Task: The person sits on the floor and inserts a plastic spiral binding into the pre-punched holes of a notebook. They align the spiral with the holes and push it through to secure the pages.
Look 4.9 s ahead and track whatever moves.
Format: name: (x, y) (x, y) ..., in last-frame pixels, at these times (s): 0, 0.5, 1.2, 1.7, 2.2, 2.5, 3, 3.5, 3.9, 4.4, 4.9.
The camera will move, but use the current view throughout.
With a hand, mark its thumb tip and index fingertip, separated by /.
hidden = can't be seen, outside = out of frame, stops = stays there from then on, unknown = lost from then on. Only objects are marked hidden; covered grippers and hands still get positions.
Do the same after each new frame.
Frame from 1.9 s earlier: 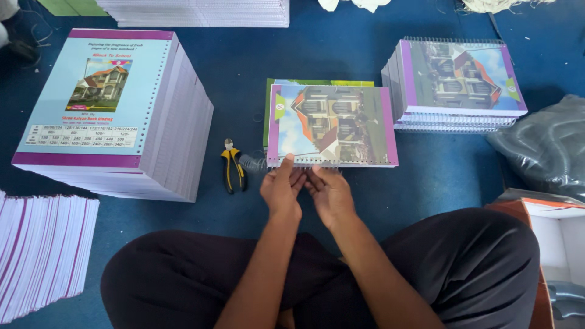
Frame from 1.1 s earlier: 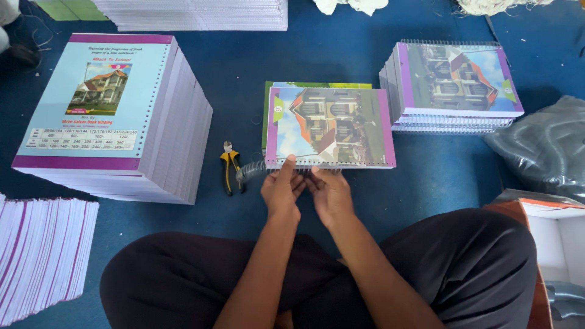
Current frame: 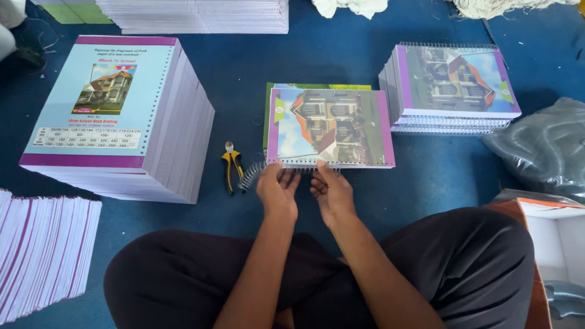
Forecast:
left hand: (277, 165)/(277, 162) (281, 157)/(281, 170) (284, 159)/(285, 167) (287, 160)/(287, 170) (283, 163)/(283, 163) (279, 161)/(284, 167) (281, 161)/(279, 170) (283, 164)/(281, 159) (282, 158)/(285, 170) (300, 161)/(293, 169) (305, 166)/(299, 161)
right hand: (322, 165)/(321, 170) (324, 166)/(323, 165) (341, 163)/(328, 164) (326, 167)/(326, 161) (325, 163)/(316, 165) (318, 167)/(317, 165) (321, 169)/(322, 162) (323, 162)/(320, 169) (325, 167)/(325, 165) (336, 167)/(329, 167) (349, 161)/(334, 168)

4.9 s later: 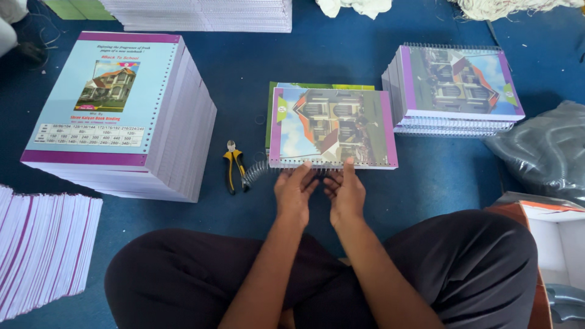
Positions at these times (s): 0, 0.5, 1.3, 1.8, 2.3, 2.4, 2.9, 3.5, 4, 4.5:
left hand: (306, 165)/(300, 160) (304, 162)/(303, 165) (298, 166)/(291, 161) (304, 159)/(302, 164) (316, 162)/(305, 169) (315, 162)/(306, 171) (283, 163)/(282, 158) (297, 161)/(292, 157) (306, 158)/(304, 168) (294, 162)/(291, 160)
right hand: (351, 161)/(335, 168) (350, 163)/(336, 167) (352, 157)/(336, 164) (334, 165)/(336, 163) (331, 168)/(334, 161) (332, 168)/(334, 160) (333, 163)/(331, 164) (332, 165)/(334, 164) (333, 167)/(337, 161) (336, 161)/(334, 165)

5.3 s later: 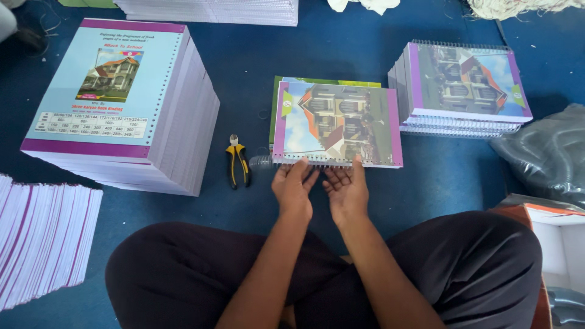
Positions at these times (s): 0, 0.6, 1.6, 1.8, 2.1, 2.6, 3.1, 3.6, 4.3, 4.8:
left hand: (303, 159)/(299, 158) (289, 155)/(292, 154) (298, 155)/(294, 163) (295, 152)/(296, 162) (301, 163)/(295, 154) (304, 158)/(299, 160) (294, 157)/(292, 153) (299, 154)/(295, 164) (307, 158)/(299, 165) (295, 159)/(293, 156)
right hand: (360, 159)/(340, 163) (361, 163)/(343, 165) (360, 161)/(343, 164) (357, 159)/(343, 159) (360, 156)/(342, 163) (361, 158)/(343, 162) (346, 158)/(343, 162) (336, 166)/(339, 155) (335, 164)/(337, 159) (339, 156)/(333, 164)

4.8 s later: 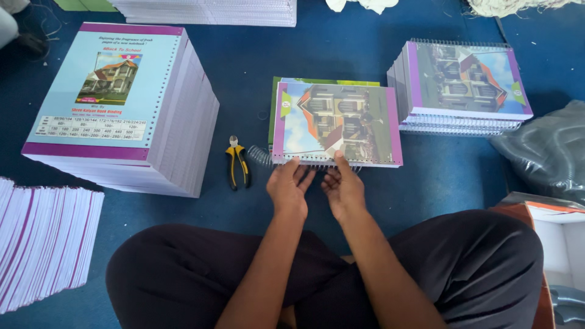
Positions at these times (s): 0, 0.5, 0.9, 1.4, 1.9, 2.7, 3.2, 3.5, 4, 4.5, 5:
left hand: (295, 159)/(293, 156) (291, 156)/(294, 158) (301, 155)/(299, 165) (289, 158)/(289, 157) (281, 156)/(284, 156) (295, 160)/(293, 154) (291, 153)/(294, 159) (306, 162)/(300, 159) (296, 154)/(298, 158) (303, 155)/(299, 165) (296, 160)/(295, 157)
right hand: (339, 156)/(333, 164) (339, 160)/(334, 164) (362, 160)/(344, 159) (366, 156)/(343, 165) (363, 156)/(346, 166) (343, 155)/(337, 162) (334, 163)/(336, 159) (337, 156)/(331, 166) (337, 163)/(335, 165) (336, 166)/(336, 159) (336, 157)/(332, 166)

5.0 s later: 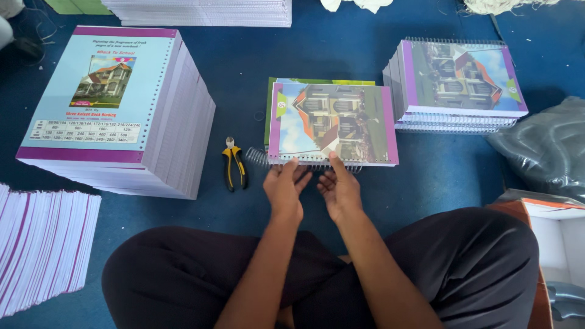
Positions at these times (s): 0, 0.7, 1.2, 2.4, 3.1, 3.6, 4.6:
left hand: (293, 160)/(292, 157) (292, 161)/(289, 154) (288, 157)/(292, 162) (291, 154)/(294, 162) (278, 154)/(287, 158) (287, 154)/(287, 165) (287, 158)/(288, 154)
right hand: (334, 156)/(330, 166) (343, 154)/(335, 165) (334, 160)/(334, 162) (362, 158)/(346, 163) (364, 158)/(349, 162) (355, 158)/(347, 156) (339, 160)/(337, 162)

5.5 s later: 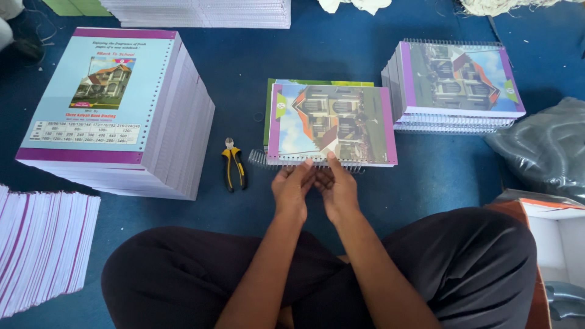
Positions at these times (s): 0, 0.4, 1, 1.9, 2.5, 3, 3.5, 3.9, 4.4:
left hand: (307, 162)/(302, 162) (284, 160)/(286, 155) (275, 155)/(282, 156) (292, 160)/(290, 155) (294, 157)/(295, 157) (299, 153)/(299, 165) (307, 161)/(301, 164) (292, 157)/(294, 157) (288, 153)/(286, 167)
right hand: (332, 158)/(325, 162) (334, 161)/(334, 161) (337, 161)/(336, 164) (368, 155)/(349, 163) (367, 155)/(352, 162) (345, 162)/(345, 157) (347, 157)/(339, 160) (337, 161)/(337, 162) (333, 164)/(336, 157)

